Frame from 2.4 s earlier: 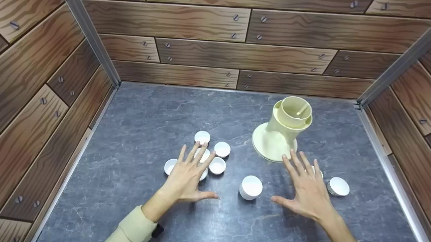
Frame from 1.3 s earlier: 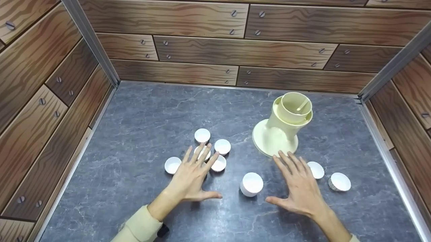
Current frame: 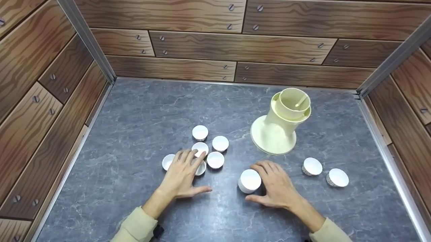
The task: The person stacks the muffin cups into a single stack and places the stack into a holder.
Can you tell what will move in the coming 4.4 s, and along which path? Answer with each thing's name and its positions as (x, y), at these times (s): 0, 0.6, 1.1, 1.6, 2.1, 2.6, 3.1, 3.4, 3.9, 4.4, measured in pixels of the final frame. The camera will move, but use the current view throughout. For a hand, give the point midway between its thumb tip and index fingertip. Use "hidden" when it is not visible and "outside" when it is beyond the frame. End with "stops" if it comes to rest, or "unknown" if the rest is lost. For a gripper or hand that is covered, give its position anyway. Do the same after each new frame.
white paper muffin cup: (198, 167) (198, 167) (198, 167) (198, 167) (198, 167) (198, 167) (198, 168) (197, 169) (201, 172) (208, 175)
left hand: (215, 171) (207, 170) (201, 168) (200, 169) (201, 170) (204, 169) (205, 169) (204, 171) (207, 173) (214, 177)

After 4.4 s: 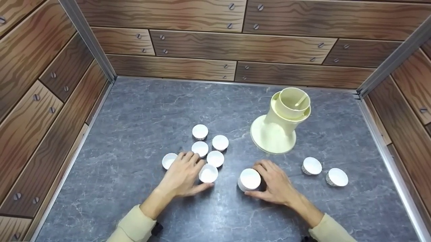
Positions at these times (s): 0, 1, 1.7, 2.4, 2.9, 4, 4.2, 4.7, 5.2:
white paper muffin cup: (208, 174) (222, 176) (228, 175) (234, 175) (242, 176) (249, 175) stops
left hand: (213, 176) (228, 178) (234, 177) (240, 178) (247, 178) (253, 177) stops

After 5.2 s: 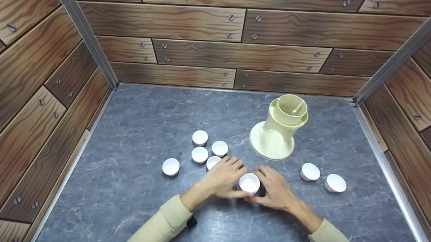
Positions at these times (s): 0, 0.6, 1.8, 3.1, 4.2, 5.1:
left hand: (254, 184) (254, 185) (252, 185) (222, 177) (195, 168) (184, 166)

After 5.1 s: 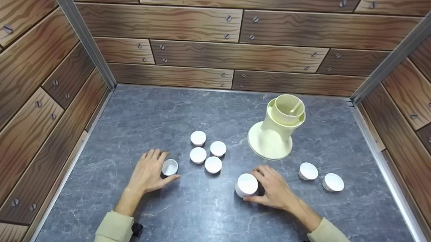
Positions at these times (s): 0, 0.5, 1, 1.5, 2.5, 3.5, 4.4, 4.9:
white paper muffin cup: (170, 167) (170, 167) (169, 167) (169, 167) (171, 168) (184, 168) (200, 168) (208, 170)
left hand: (182, 167) (181, 167) (179, 168) (179, 168) (181, 169) (193, 170) (210, 169) (216, 171)

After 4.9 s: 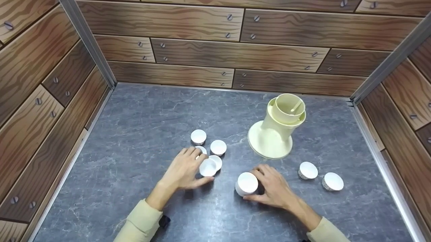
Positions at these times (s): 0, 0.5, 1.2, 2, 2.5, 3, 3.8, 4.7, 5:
white paper muffin cup: (208, 168) (213, 167) (220, 168) (231, 173) (240, 175) (245, 179) (248, 181) stops
left hand: (216, 170) (221, 169) (228, 170) (239, 176) (247, 178) (251, 181) stops

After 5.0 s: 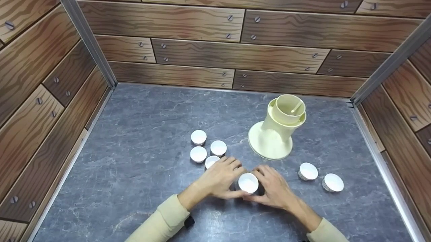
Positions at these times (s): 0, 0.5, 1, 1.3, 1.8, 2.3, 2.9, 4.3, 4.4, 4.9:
left hand: (252, 184) (252, 184) (252, 184) (250, 183) (240, 180) (230, 175) (223, 170) (222, 167) stops

